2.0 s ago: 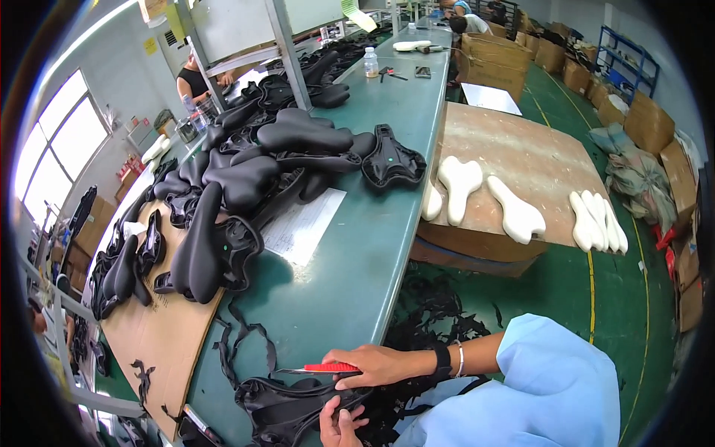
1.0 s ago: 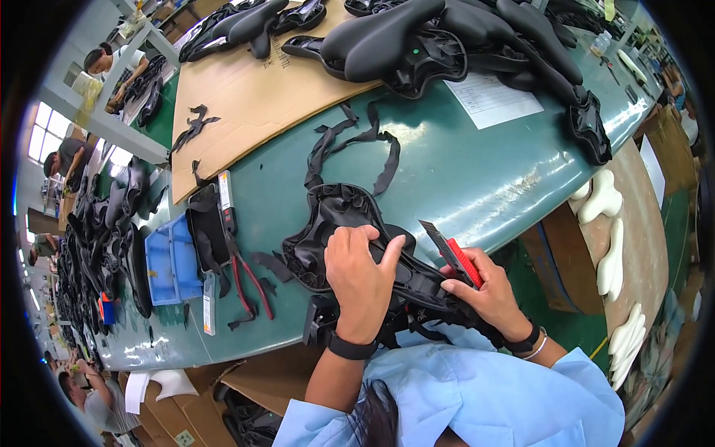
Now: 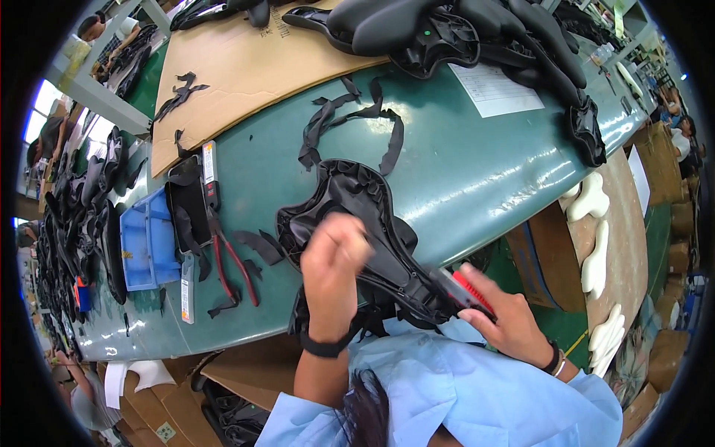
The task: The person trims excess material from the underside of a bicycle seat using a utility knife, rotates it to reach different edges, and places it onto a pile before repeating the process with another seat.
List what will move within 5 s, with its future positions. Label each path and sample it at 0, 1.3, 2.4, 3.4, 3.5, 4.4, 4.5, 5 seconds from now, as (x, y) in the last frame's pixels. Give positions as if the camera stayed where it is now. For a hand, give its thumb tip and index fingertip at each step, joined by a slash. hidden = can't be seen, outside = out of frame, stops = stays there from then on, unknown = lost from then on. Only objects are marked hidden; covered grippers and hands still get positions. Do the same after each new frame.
red utility knife: (464, 291) (424, 253) (394, 227) (423, 258) (422, 259) (426, 253) (416, 247) (428, 311)
black bicycle seat: (369, 235) (338, 262) (324, 270) (352, 296) (356, 296) (321, 285) (323, 283) (334, 303)
left hand: (359, 248)/(360, 247) (319, 232)/(314, 222) (390, 262)/(373, 261) (390, 246)/(373, 252) (390, 242)/(375, 250) (310, 286)/(300, 266) (312, 284)/(301, 264) (327, 312)/(298, 292)
right hand: (459, 318)/(462, 267) (440, 267)/(404, 248) (409, 259)/(390, 192) (455, 287)/(434, 249) (454, 289)/(434, 250) (442, 268)/(422, 235) (437, 264)/(411, 232) (435, 336)/(430, 288)

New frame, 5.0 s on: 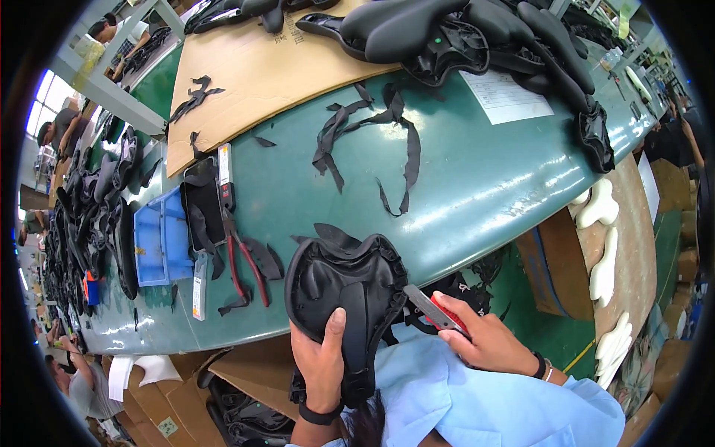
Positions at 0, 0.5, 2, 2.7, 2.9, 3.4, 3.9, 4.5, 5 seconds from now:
red utility knife: (438, 313) (358, 253) (475, 209) (487, 209) (489, 206) (480, 204) (481, 231) (470, 276) (448, 284)
black bicycle seat: (346, 302) (337, 282) (374, 263) hidden hidden hidden hidden hidden hidden
black bicycle seat: (404, 28) (404, 28) (404, 28) (410, 8) (420, 11) outside (387, 258) (382, 242) (369, 241)
left hand: (339, 310)/(311, 290) (316, 284)/(307, 264) (334, 250)/(309, 240) (372, 40)/(368, 53) (374, 42)/(371, 48) (250, 41)/(234, 35) (349, 197)/(353, 185) (382, 276)/(380, 266) (387, 264)/(383, 259)
right hand: (444, 338)/(441, 291) (374, 293)/(359, 248) (470, 224)/(468, 203) (484, 216)/(479, 207) (485, 215)/(480, 206) (475, 215)/(474, 201) (474, 249)/(480, 222) (469, 295)/(468, 255) (477, 300)/(432, 284)

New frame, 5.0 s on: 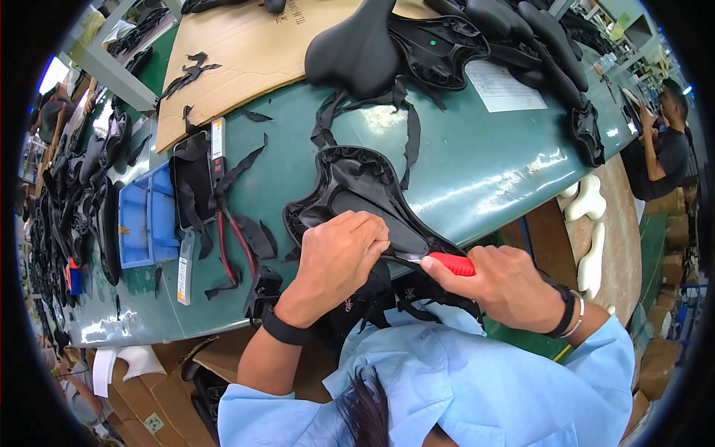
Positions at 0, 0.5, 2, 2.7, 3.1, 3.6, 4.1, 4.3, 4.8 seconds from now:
red utility knife: (445, 264) (474, 209) (431, 233) (430, 242) (439, 266) (459, 232) (438, 255) (426, 274) (392, 243)
black bicycle seat: (371, 212) (406, 233) (369, 261) (358, 250) (364, 237) (363, 257) (348, 273) (353, 282) (355, 299)
left hand: (383, 243)/(378, 238) (417, 228)/(411, 220) (378, 232)/(369, 230) (390, 230)/(376, 237) (365, 191)/(346, 210) (322, 241)/(316, 227) (329, 284)/(306, 255) (339, 288)/(310, 263) (344, 301)/(310, 277)
right hand: (474, 280)/(429, 263) (471, 233)/(481, 184) (459, 234)/(419, 218) (469, 263)/(439, 230) (449, 297)/(449, 246) (465, 257)/(465, 214) (447, 276)/(423, 240) (435, 307)/(430, 259) (400, 268)/(392, 219)

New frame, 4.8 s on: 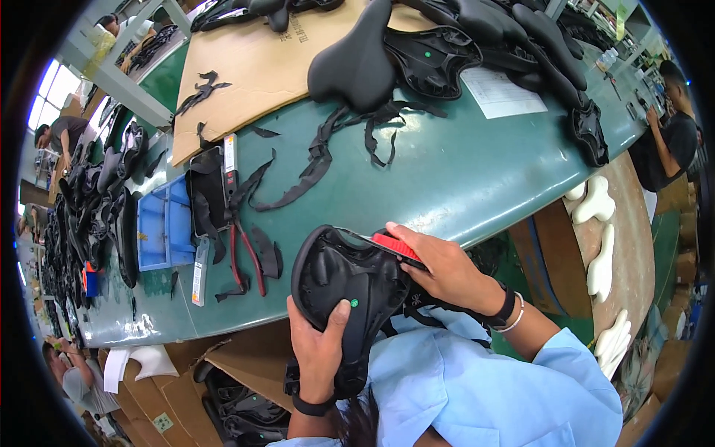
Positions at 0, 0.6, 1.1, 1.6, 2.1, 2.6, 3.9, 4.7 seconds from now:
red utility knife: (391, 247) (359, 150) (391, 198) (440, 217) (476, 193) (464, 194) (439, 267) (473, 244)
black bicycle seat: (350, 296) (374, 250) (365, 248) (367, 253) (170, 70) hidden hidden hidden
black bicycle seat: (355, 61) (355, 61) (355, 61) (355, 61) (355, 61) (347, 34) (360, 221) (374, 243)
left hand: (345, 301)/(315, 279) (367, 216)/(350, 217) (339, 183)/(338, 206) (338, 229)/(300, 200) (268, 76)/(235, 74) (330, 78)/(316, 52) (378, 253)/(373, 247) (410, 239)/(406, 234)
right hand: (400, 272)/(391, 225) (364, 189)/(364, 164) (413, 218)/(386, 182) (436, 241)/(435, 218) (477, 200)/(468, 199) (466, 200)/(457, 194) (465, 278)/(424, 259) (477, 264)/(481, 214)

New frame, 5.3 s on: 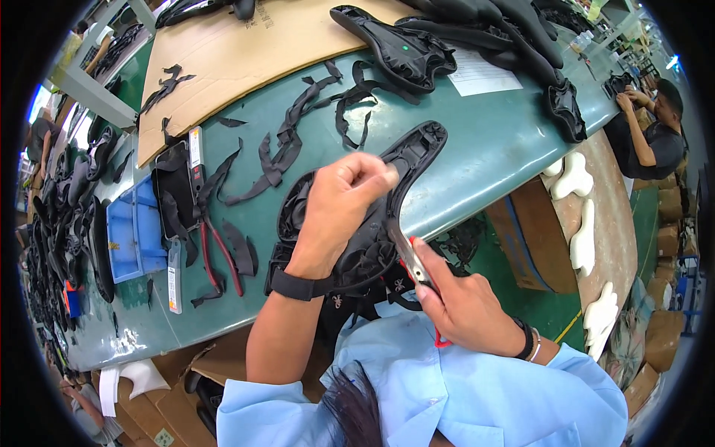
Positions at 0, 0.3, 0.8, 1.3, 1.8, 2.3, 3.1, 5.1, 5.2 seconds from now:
red utility knife: (413, 266) (421, 267) (396, 233) (402, 266) (372, 171) (432, 209) (420, 238) (381, 229) (380, 233)
black bicycle seat: (366, 218) (368, 219) (316, 234) (306, 248) (325, 253) (325, 246) (337, 254) (302, 273) (304, 275)
left hand: (378, 170)/(374, 174) (325, 166)/(311, 150) (288, 267)/(274, 225) (291, 291)/(273, 271) (321, 292)/(311, 279) (379, 240)/(363, 247) (352, 213)/(345, 224) (297, 276)/(276, 255) (297, 276)/(276, 255)
right hand: (422, 292)/(423, 238) (441, 295)/(420, 243) (426, 244)/(389, 226) (430, 290)/(405, 252) (376, 209)/(367, 171) (446, 229)/(425, 186) (444, 265)/(425, 222) (408, 254)/(384, 216) (406, 257)/(382, 219)

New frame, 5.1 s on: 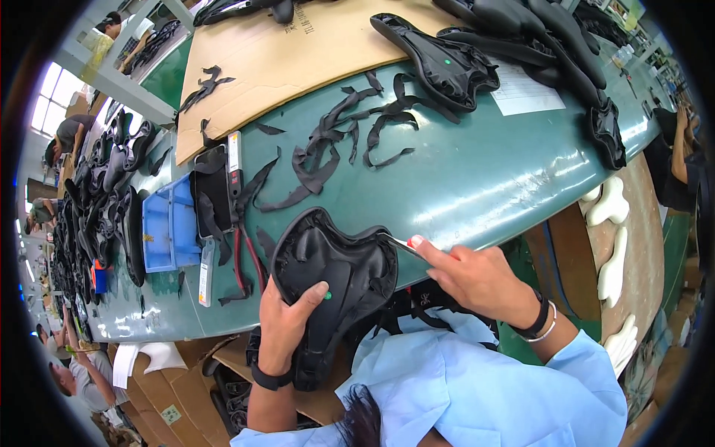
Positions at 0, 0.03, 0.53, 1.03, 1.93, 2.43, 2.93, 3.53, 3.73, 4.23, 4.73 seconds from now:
red utility knife: (411, 249) (410, 252) (425, 298) (375, 250) (395, 213) (418, 256) (447, 244) (427, 260) (420, 258) (483, 290) (458, 245)
black bicycle seat: (330, 285) (331, 287) (347, 307) (347, 306) (372, 272) (367, 267) (378, 271) (369, 264) (366, 263) (368, 263) (382, 265)
left hand: (325, 286)/(307, 262) (325, 287)/(307, 263) (343, 307)/(307, 288) (341, 306)/(307, 284) (352, 218)/(343, 231) (319, 212)/(330, 221) (326, 261)/(298, 242) (402, 304)/(405, 273) (403, 303)/(406, 273) (402, 298)/(403, 275) (360, 246)/(363, 251)
right hand: (435, 275)/(414, 238) (433, 278)/(413, 239) (434, 327)/(431, 279) (399, 273)/(378, 231) (411, 228)/(390, 175) (449, 283)/(422, 241) (440, 284)/(444, 222) (453, 282)/(428, 248) (451, 286)/(421, 247) (496, 315)/(464, 280) (443, 289)/(457, 222)

